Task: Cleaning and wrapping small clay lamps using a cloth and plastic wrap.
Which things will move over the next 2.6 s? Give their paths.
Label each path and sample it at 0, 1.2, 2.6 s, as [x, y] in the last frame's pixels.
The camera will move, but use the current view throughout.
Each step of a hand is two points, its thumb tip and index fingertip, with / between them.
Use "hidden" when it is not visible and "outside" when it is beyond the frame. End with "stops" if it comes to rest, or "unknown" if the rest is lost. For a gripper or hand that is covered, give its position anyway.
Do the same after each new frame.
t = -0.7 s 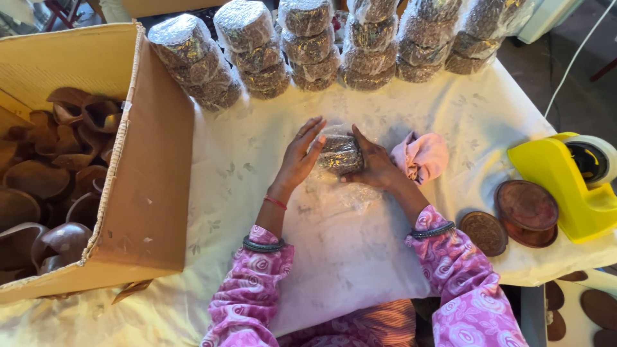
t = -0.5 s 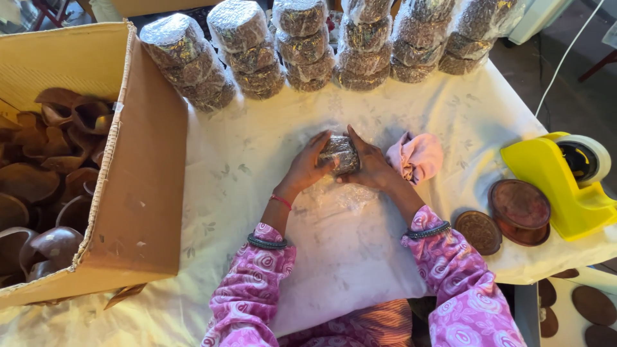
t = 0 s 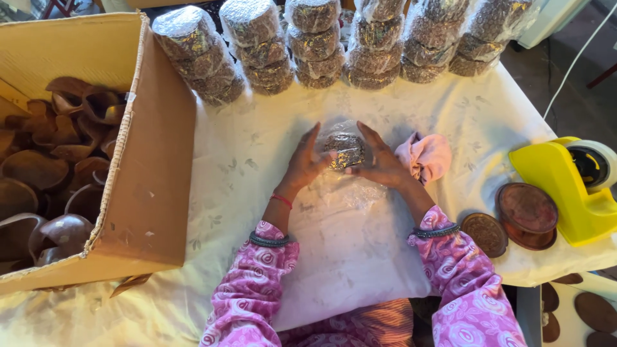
round brown clay lamp: [344, 151] [346, 152] [333, 163]
clear plastic bubble wrap sheet: [345, 170] [344, 169] [333, 183]
left hand: [336, 160]/[317, 124] [322, 147]/[315, 132] [310, 143]/[310, 147]
right hand: [347, 174]/[359, 122] [348, 175]/[362, 123] [356, 147]/[344, 152]

